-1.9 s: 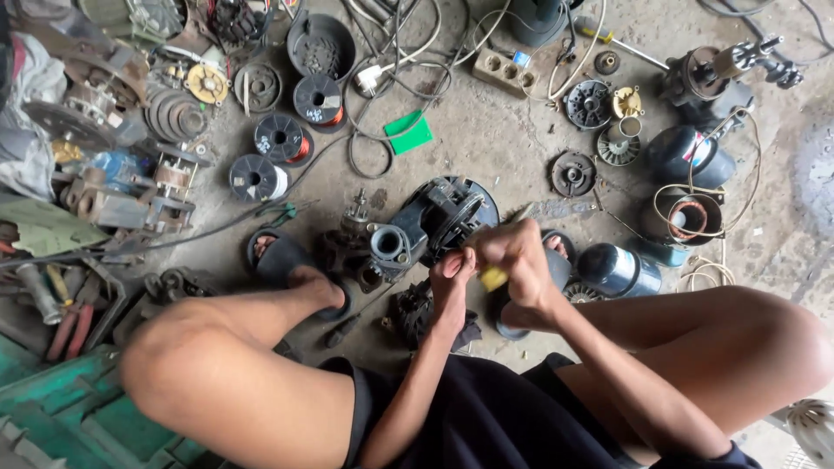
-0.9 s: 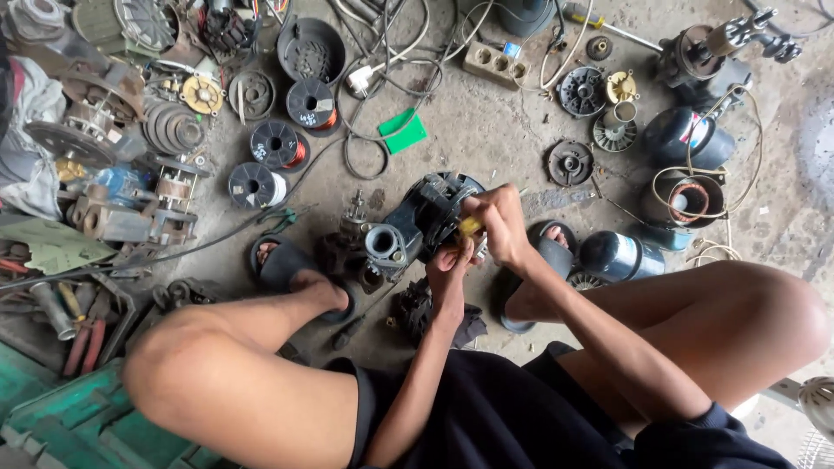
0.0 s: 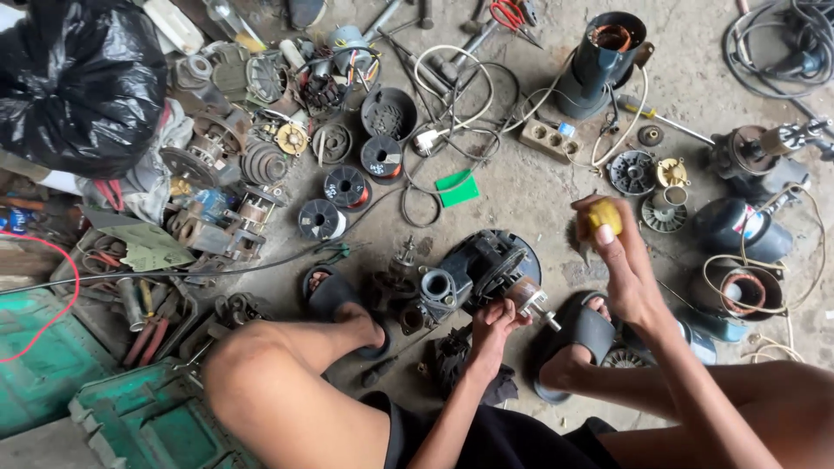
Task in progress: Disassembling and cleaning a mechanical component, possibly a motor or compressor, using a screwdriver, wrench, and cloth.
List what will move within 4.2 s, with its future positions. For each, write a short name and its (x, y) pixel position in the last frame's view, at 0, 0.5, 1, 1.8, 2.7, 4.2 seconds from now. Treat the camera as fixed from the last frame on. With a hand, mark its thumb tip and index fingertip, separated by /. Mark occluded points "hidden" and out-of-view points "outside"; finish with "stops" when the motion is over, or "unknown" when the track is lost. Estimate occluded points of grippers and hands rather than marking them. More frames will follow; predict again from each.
wire brush with yellow handle: (599, 219) (639, 236) (592, 288) (622, 250) (555, 280) (562, 286)
right hand: (599, 234)/(578, 223) (660, 238)/(694, 218) (633, 291)/(629, 300) (640, 268)/(648, 288) (579, 258)/(588, 278) (585, 267)/(598, 288)

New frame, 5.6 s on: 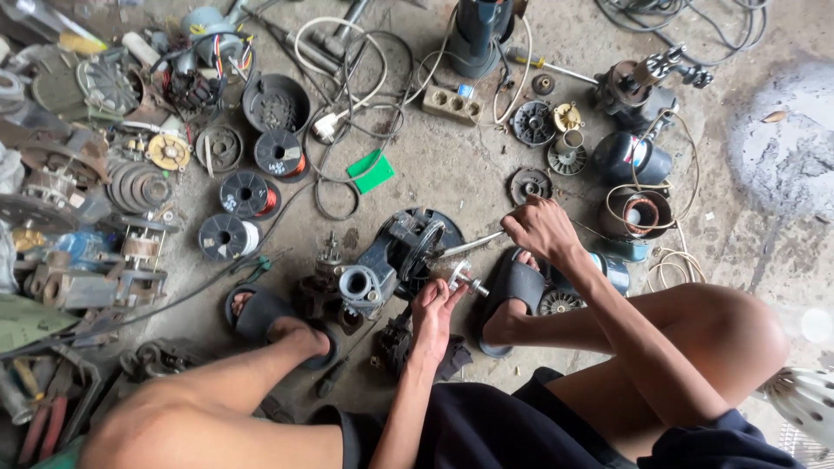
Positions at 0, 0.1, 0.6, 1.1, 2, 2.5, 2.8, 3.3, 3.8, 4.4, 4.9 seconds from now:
wire brush with yellow handle: (485, 240) (492, 233) (467, 262) (489, 232) (486, 231) (491, 233) (489, 238) (485, 233) (480, 251) (479, 243) (500, 230)

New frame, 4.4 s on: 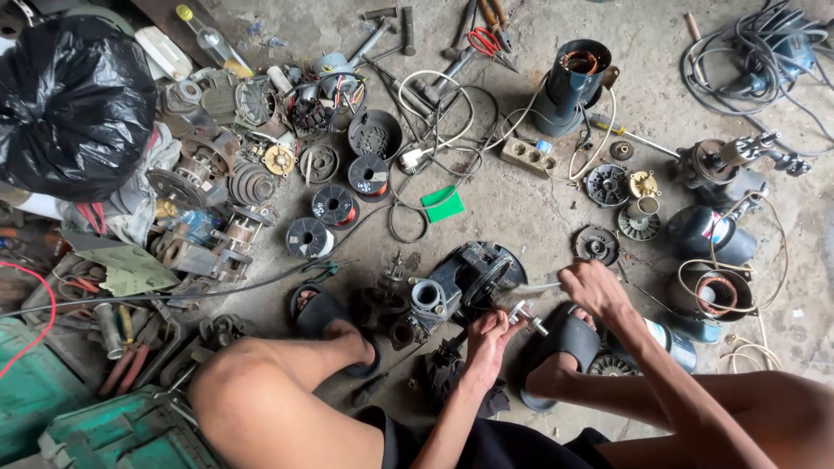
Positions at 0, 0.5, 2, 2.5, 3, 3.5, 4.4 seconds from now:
wire brush with yellow handle: (545, 287) (566, 278) (566, 282) (544, 290) (560, 281) (557, 279) (565, 279)
right hand: (564, 274)/(579, 292) (586, 269)/(602, 292) (582, 270)/(592, 293) (564, 273)/(573, 294) (578, 271)/(586, 295) (576, 270)/(588, 292) (583, 271)/(597, 291)

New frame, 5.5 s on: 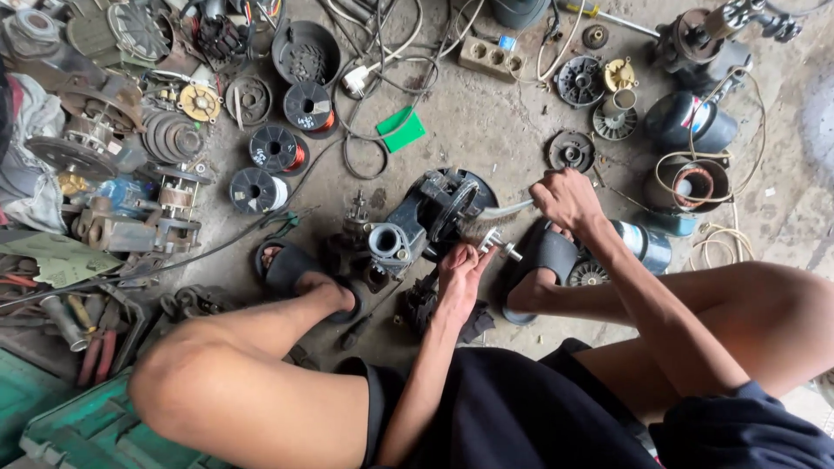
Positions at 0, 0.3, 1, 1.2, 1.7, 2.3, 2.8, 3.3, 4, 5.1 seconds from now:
wire brush with yellow handle: (516, 208) (515, 203) (532, 190) (540, 192) (513, 197) (546, 180) (508, 211) (522, 194) (515, 206) (514, 205)
left hand: (479, 251)/(473, 252) (474, 247)/(469, 246) (477, 234)/(483, 232) (477, 238)/(483, 237) (481, 243)/(476, 249) (473, 238)/(474, 241) (475, 237)/(478, 240) (472, 239)/(473, 241) (470, 242)/(472, 244) (468, 248)/(464, 251)
right hand: (536, 188)/(547, 206) (536, 182)/(545, 201) (555, 173)/(574, 198) (557, 176)/(578, 198) (534, 183)/(548, 207) (569, 171)/(582, 196) (536, 180)/(556, 199) (544, 178)/(561, 198) (539, 180)/(553, 200) (529, 192)/(542, 213)

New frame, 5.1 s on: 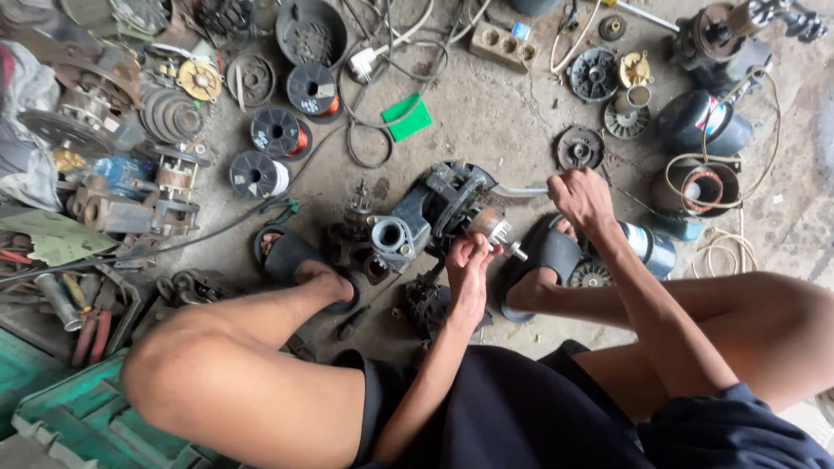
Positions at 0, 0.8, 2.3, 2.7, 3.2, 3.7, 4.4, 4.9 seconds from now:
wire brush with yellow handle: (534, 191) (531, 197) (546, 185) (528, 191) (537, 196) (533, 203) (554, 188) (596, 160)
left hand: (486, 231)/(480, 234) (488, 229)/(481, 234) (504, 231)/(488, 231) (505, 231)/(490, 229) (494, 233)/(494, 233) (490, 238)/(490, 233) (491, 236)/(488, 232) (488, 242)/(488, 231)
right hand: (551, 180)/(562, 202) (553, 183)/(561, 205) (566, 173)/(580, 196) (558, 168)/(575, 189) (569, 176)/(589, 193) (560, 176)/(585, 191) (581, 170)/(604, 190) (606, 180)/(644, 206)

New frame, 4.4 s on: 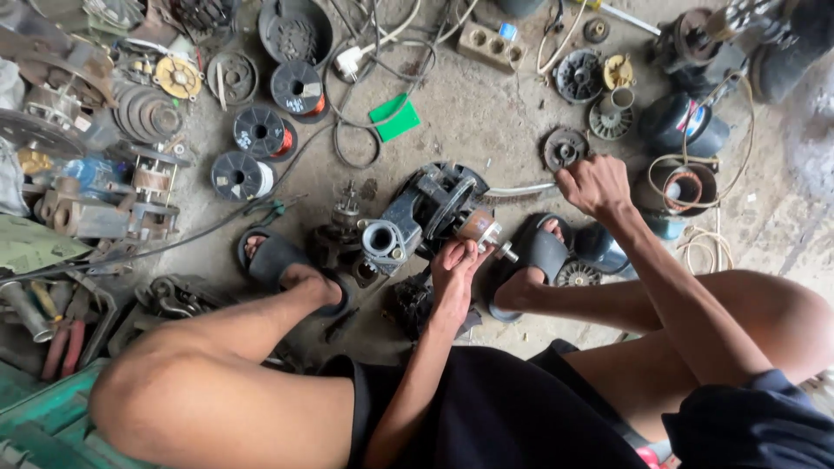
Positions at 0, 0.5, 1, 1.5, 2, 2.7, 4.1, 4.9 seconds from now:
wire brush with yellow handle: (537, 189) (579, 163) (563, 211) (557, 216) (572, 192) (535, 193) (492, 207) (535, 188)
left hand: (477, 240)/(473, 236) (474, 247)/(473, 236) (473, 233)/(483, 234) (476, 227)/(481, 235) (473, 239)/(475, 232) (375, 248)/(345, 216) (390, 224)/(379, 198) (392, 226)/(384, 197)
right hand: (563, 171)/(586, 190) (590, 183)/(627, 208) (581, 228)/(608, 242) (578, 236)/(608, 244) (584, 213)/(605, 215) (546, 200)/(576, 153) (513, 214)/(517, 179) (563, 182)/(576, 157)

